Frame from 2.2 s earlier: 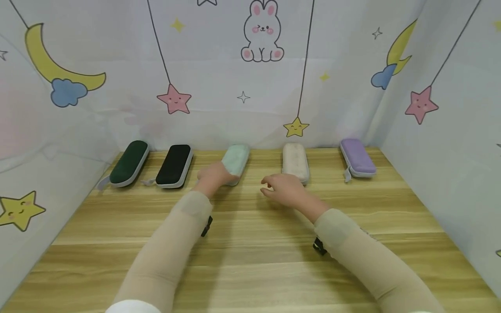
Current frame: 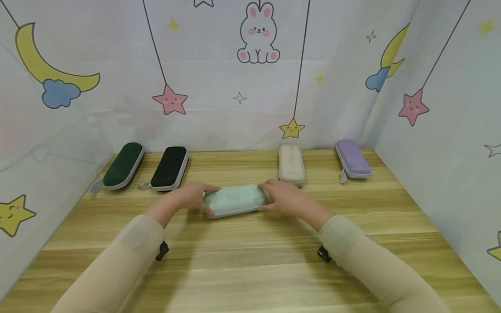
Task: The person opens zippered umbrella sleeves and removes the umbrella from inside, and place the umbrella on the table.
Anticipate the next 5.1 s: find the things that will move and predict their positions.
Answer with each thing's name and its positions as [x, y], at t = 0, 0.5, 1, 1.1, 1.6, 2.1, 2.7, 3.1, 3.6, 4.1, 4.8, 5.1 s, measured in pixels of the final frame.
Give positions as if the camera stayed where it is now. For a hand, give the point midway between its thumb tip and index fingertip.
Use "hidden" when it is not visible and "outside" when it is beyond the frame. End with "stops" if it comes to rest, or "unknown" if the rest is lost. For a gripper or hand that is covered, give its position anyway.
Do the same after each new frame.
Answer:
mint green zippered case: [236, 201] [236, 208] [236, 208] [236, 208] [235, 210] [235, 211] [237, 211] [238, 211] [238, 203] stops
left hand: [214, 200] [216, 205] [208, 191] [209, 191] [208, 193] [207, 198] [205, 201] [202, 202] [200, 203] [208, 200] [210, 197] [210, 196]
right hand: [255, 197] [252, 203] [251, 204] [251, 205] [251, 206] [249, 208] [251, 210] [251, 211] [251, 209] [248, 207] [245, 211] [244, 211]

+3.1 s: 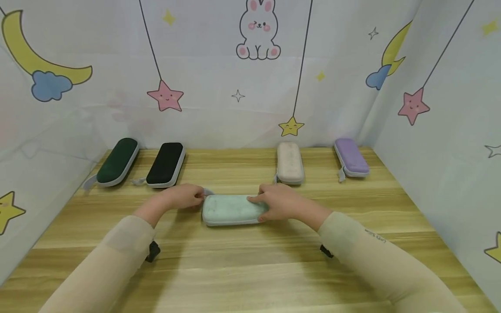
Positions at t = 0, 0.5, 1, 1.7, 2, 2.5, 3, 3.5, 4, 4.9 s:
mint green zippered case: [236, 210] [236, 202] [236, 198] [237, 198] [236, 197] [236, 195] [237, 190] [236, 188] stops
left hand: [199, 200] [197, 201] [205, 198] [208, 194] [207, 194] [211, 193] [215, 195] [214, 202] [215, 208] [225, 213]
right hand: [249, 209] [249, 207] [246, 206] [243, 210] [242, 210] [236, 208] [230, 203] stops

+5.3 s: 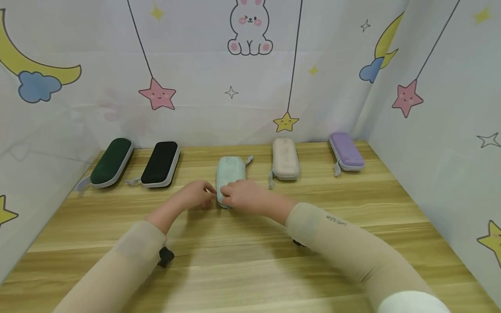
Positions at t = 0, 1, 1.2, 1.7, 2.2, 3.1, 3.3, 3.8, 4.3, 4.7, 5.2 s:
right hand: [226, 200] [225, 207] [223, 207] [230, 210] [235, 210] [240, 208] [243, 204] [247, 195] [244, 185] [244, 183] [244, 178]

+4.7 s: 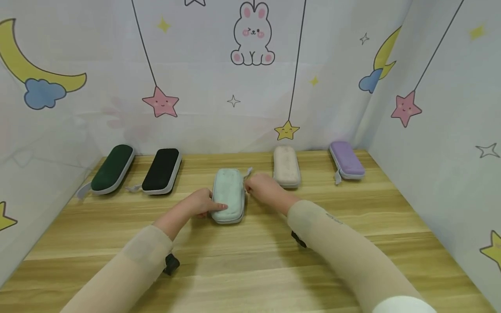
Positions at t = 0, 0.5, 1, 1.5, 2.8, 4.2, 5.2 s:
left hand: [216, 205] [217, 207] [217, 204] [222, 189] [210, 198] [203, 194] [207, 191]
right hand: [245, 190] [245, 186] [244, 185] [228, 184] [247, 183] [218, 196] [216, 192]

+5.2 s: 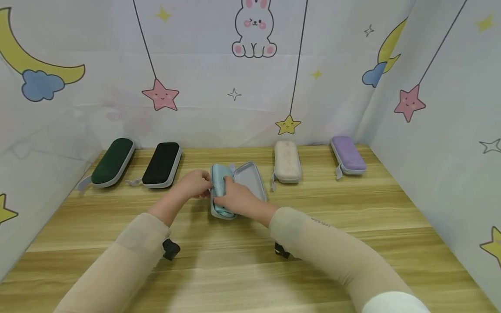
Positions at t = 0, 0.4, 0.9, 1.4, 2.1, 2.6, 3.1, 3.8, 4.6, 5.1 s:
mint green zippered case: [235, 190] [236, 190] [237, 188] [226, 188] [210, 184] [211, 184] [212, 183] [213, 182] [212, 173] [214, 162]
light blue folded umbrella: [222, 190] [223, 189] [225, 187] [230, 184] [247, 168] [250, 179] [247, 183] [246, 183] [239, 175] [239, 164]
left hand: [208, 185] [209, 184] [210, 183] [200, 180] [182, 177] [182, 178] [184, 174] [209, 190] [214, 192] [217, 180]
right hand: [217, 186] [217, 185] [223, 183] [230, 176] [246, 162] [246, 171] [240, 180] [239, 191] [232, 186] [232, 173]

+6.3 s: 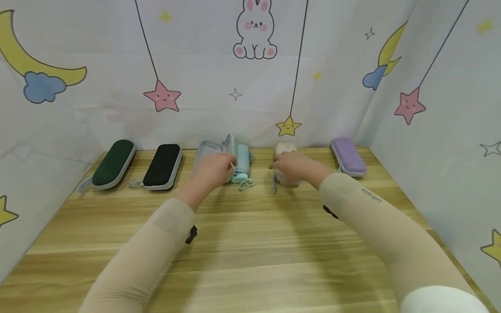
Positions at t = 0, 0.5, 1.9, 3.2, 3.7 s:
cream zippered case: [287, 163] [287, 164] [289, 180] [285, 192] [285, 193]
left hand: [229, 165] [260, 183] [263, 203] [256, 203] [255, 199]
right hand: [273, 173] [280, 168] [281, 182] [279, 198] [281, 192]

